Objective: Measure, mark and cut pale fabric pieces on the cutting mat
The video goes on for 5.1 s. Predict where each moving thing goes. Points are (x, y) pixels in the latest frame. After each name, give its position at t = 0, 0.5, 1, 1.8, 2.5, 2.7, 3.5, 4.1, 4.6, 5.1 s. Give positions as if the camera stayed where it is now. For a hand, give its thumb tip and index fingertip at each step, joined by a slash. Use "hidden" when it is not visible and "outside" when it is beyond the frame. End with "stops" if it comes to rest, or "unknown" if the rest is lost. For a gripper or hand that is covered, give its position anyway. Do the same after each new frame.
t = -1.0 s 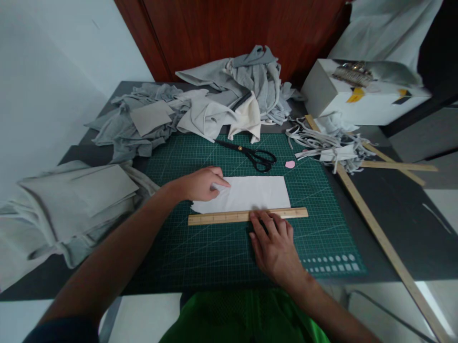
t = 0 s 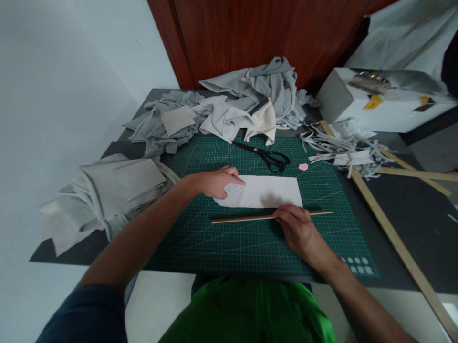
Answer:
short wooden ruler: (272, 217) (293, 229) (290, 205) (264, 206) (258, 207) (257, 207) (258, 208) (265, 213) (278, 205) (261, 202)
left hand: (224, 193)/(245, 186) (224, 192)/(245, 184) (224, 192)/(246, 185) (225, 185)/(245, 187) (228, 183)/(246, 185) (229, 183)/(246, 185) (225, 188)/(247, 184) (222, 190)/(247, 185) (226, 185)/(247, 186) (228, 186)/(247, 187)
right hand: (282, 219)/(272, 217) (302, 223)/(293, 219) (290, 203)/(285, 202) (263, 211)/(256, 203) (264, 218)/(256, 201) (266, 218)/(256, 202) (267, 217)/(258, 203) (273, 216)/(264, 211) (283, 206)/(272, 200) (273, 209)/(263, 198)

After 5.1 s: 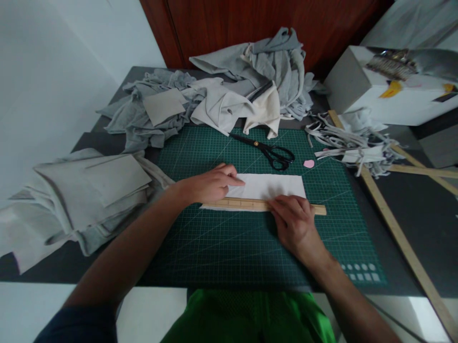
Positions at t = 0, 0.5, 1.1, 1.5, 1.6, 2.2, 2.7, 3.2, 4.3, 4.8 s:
left hand: (225, 187)/(246, 187) (242, 205)/(247, 192) (248, 211)/(249, 197) (249, 210)/(248, 196) (249, 211)/(248, 196) (248, 211)/(248, 197) (248, 212)/(249, 196) (248, 212)/(249, 196) (256, 223)/(248, 199) (257, 224)/(248, 199)

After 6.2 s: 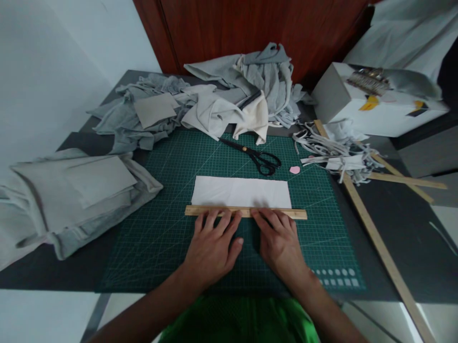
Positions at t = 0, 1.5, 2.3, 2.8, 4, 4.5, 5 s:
pink tailor's chalk: (295, 170) (295, 173) (269, 177) (195, 202) (208, 206) (220, 206) (233, 206)
left hand: (239, 237)/(241, 215) (238, 238)/(241, 214) (241, 241)/(241, 216) (239, 251)/(237, 217) (235, 246)/(236, 217) stops
right hand: (264, 229)/(251, 211) (299, 173)/(299, 173) (267, 176)/(269, 178) (200, 199)/(198, 204) (209, 203)/(204, 210) (220, 203)/(214, 210) (231, 203)/(226, 209)

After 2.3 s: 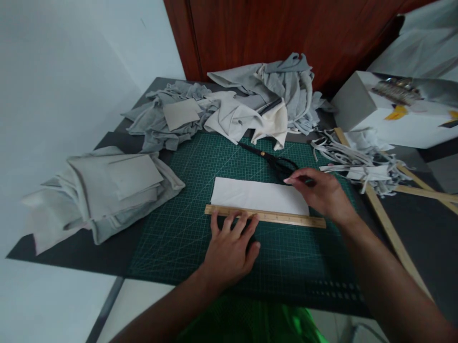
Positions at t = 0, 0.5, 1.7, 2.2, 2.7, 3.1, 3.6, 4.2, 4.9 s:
pink tailor's chalk: (288, 181) (215, 201) (226, 206) (239, 207) (251, 208) (260, 211) (275, 215) (249, 213) (273, 217)
left hand: (258, 242)/(258, 217) (256, 251)/(254, 219) (252, 247)/(253, 218) (251, 245)/(254, 218) (251, 245)/(254, 218) (251, 243)/(254, 218) (254, 242)/(258, 218) (250, 238)/(258, 217) (256, 236)/(262, 218)
right hand: (286, 180)/(288, 182) (220, 199)/(218, 203) (228, 202)/(223, 209) (238, 203)/(233, 209) (249, 204)/(244, 210) (259, 206)/(253, 211) (272, 207)/(266, 212) (252, 206)/(246, 209) (276, 209)/(270, 213)

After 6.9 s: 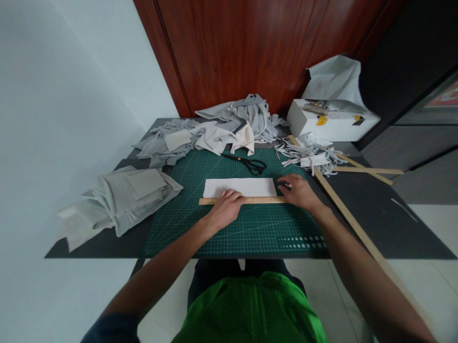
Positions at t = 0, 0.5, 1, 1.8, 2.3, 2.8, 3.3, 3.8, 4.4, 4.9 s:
short wooden ruler: (247, 200) (243, 185) (256, 170) (266, 171) (273, 169) (271, 170) (255, 185) (250, 186) (249, 184) (249, 188)
left hand: (240, 204)/(248, 202) (233, 187)/(238, 183) (198, 173)/(200, 168) (204, 194)/(210, 181) (204, 199)/(209, 180) (203, 202)/(206, 180) stops
right hand: (278, 188)/(275, 184) (262, 192)/(254, 186) (274, 181)/(272, 175) (284, 181)/(284, 176) (286, 179)/(290, 174) (287, 180)/(291, 175) (270, 187)/(270, 184) (261, 188)/(258, 184) (260, 184)/(257, 184) (257, 188)/(255, 184)

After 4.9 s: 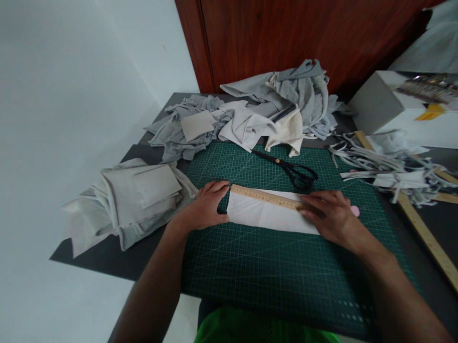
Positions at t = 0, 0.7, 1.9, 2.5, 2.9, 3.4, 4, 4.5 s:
short wooden ruler: (288, 203) (290, 203) (286, 198) (288, 197) (286, 198) (287, 199) (286, 196) (271, 232)
left hand: (226, 218)/(232, 188) (226, 218)/(232, 188) (224, 211)/(229, 186) (223, 207)/(230, 187) (223, 212)/(231, 187) (224, 212)/(232, 186) (250, 196)/(252, 193) (271, 205)/(260, 179)
right hand: (304, 209)/(299, 200) (304, 208)/(296, 200) (339, 209)/(336, 200) (339, 204)/(333, 198) (339, 206)/(334, 200) (335, 208)/(329, 201) (313, 206)/(306, 208) (276, 238)/(274, 243)

